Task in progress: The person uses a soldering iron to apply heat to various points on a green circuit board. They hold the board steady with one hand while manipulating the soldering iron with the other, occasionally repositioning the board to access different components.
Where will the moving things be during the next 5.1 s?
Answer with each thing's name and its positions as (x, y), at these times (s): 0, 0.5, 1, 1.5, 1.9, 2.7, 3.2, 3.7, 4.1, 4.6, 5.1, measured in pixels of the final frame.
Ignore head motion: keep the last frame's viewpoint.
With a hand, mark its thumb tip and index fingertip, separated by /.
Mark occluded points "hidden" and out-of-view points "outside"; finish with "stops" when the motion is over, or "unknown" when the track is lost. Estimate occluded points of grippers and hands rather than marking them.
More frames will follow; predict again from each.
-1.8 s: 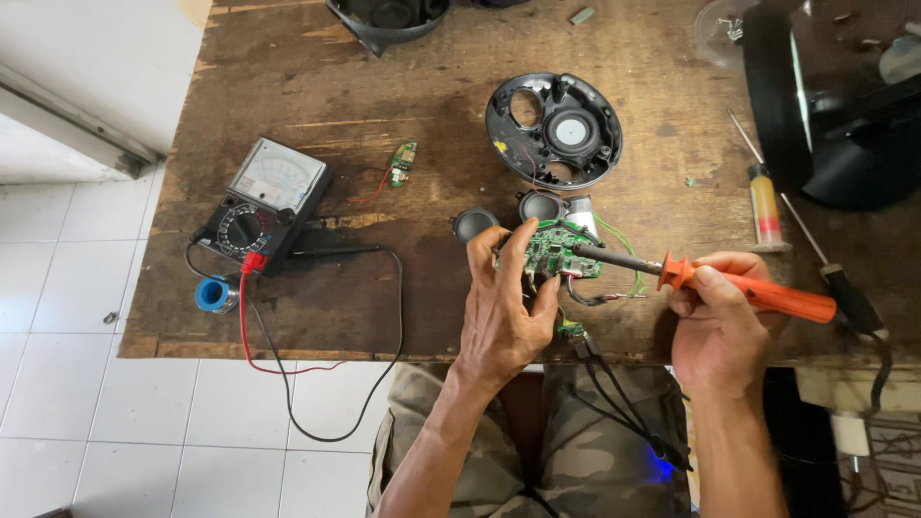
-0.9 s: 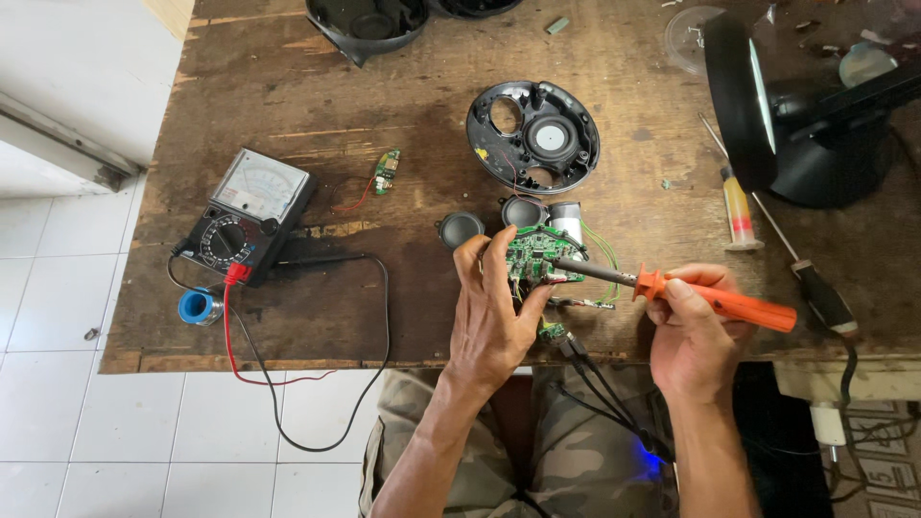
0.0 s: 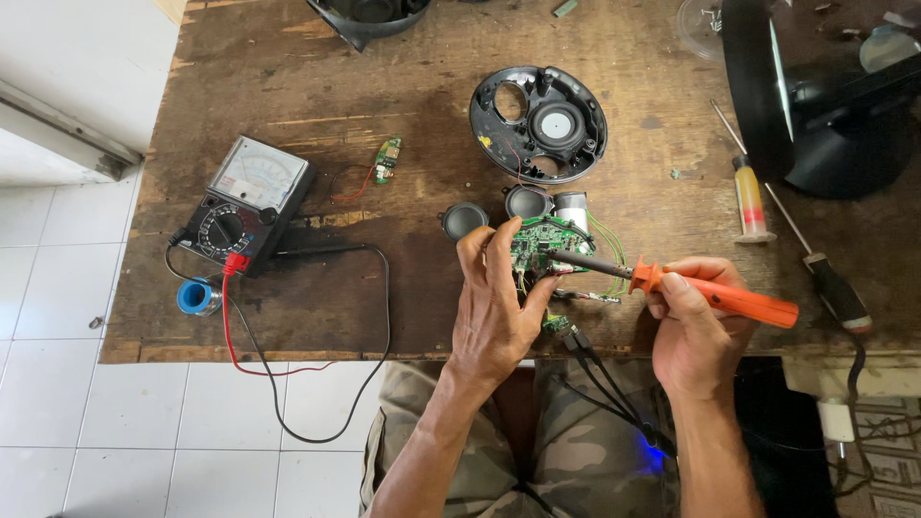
orange-handled soldering iron: (671, 283) (672, 284) (604, 275) (668, 284) (681, 291) (677, 291) (678, 291) (674, 289) (676, 290) stops
green circuit board: (545, 246) (546, 245) (481, 253) (533, 254) (547, 250) stops
left hand: (556, 283)/(519, 223) (555, 284)/(519, 225) (499, 289)/(453, 230) (545, 296)/(504, 223) (555, 290)/(516, 227) (554, 292)/(518, 221) (551, 291)/(517, 221) (551, 291)/(517, 221) (551, 291)/(518, 223) stops
right hand: (671, 276)/(676, 275) (669, 277)/(677, 275) (604, 267)/(607, 264) (669, 281)/(669, 268) (681, 285)/(682, 283) (677, 284)/(677, 274) (677, 285)/(678, 274) (671, 284)/(672, 273) (672, 285)/(676, 276) (680, 286)/(682, 278) (682, 287)/(683, 282)

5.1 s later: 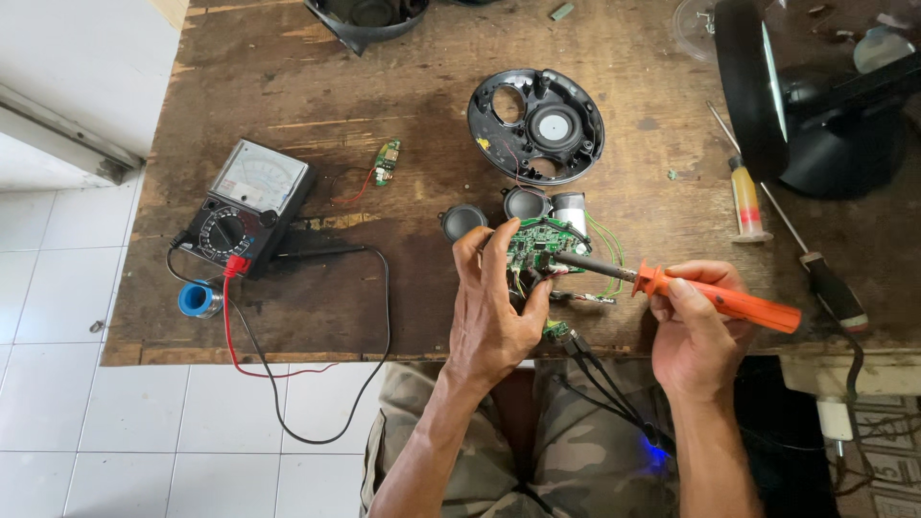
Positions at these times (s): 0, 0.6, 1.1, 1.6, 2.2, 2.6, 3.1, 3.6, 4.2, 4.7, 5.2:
orange-handled soldering iron: (676, 288) (680, 288) (688, 286) (688, 276) (667, 272) (671, 274) (672, 284) stops
left hand: (549, 288)/(517, 227) (546, 290)/(512, 227) (546, 288)/(505, 223) (540, 286)/(493, 232) (540, 284)/(501, 224) stops
right hand: (677, 283)/(678, 279) (684, 284)/(685, 280) (693, 282)/(693, 278) (695, 273)/(692, 268) (672, 266)/(670, 264) (675, 268)/(672, 267) stops

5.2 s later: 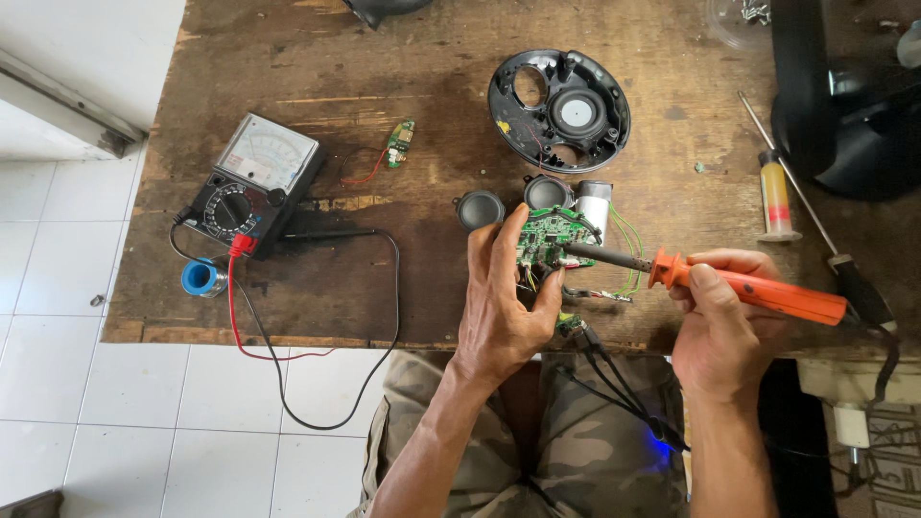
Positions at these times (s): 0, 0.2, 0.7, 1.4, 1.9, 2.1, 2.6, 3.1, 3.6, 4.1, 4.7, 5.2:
green circuit board: (553, 237) (553, 237) (553, 236) (552, 237) (553, 238) (552, 237) (553, 237) (551, 236) (545, 237) (537, 240) (532, 233) (540, 236)
left hand: (557, 276)/(522, 209) (557, 276)/(522, 209) (559, 276)/(524, 208) (557, 277)/(522, 209) (558, 277)/(521, 209) (558, 277)/(521, 209) (558, 276)/(521, 208) (559, 277)/(522, 209) (558, 274)/(508, 205) (522, 269)/(485, 226) (500, 252)/(484, 214) (544, 272)/(479, 205)
right hand: (701, 269)/(703, 265) (703, 268)/(705, 265) (702, 267)/(703, 264) (704, 272)/(703, 266) (703, 269)/(705, 265) (704, 268)/(706, 265) (703, 267)/(704, 264) (701, 267)/(702, 264) (730, 273)/(726, 262) (727, 281)/(718, 264) (715, 274)/(709, 260) (715, 279)/(709, 267)

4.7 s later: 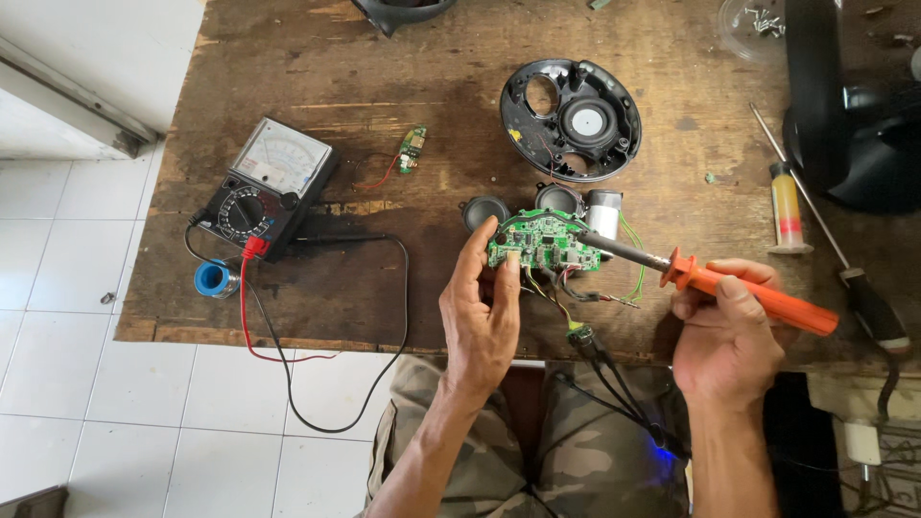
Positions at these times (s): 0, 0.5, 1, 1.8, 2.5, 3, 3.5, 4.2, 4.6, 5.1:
left hand: (512, 261)/(496, 223) (555, 281)/(492, 213) (545, 278)/(492, 210) stops

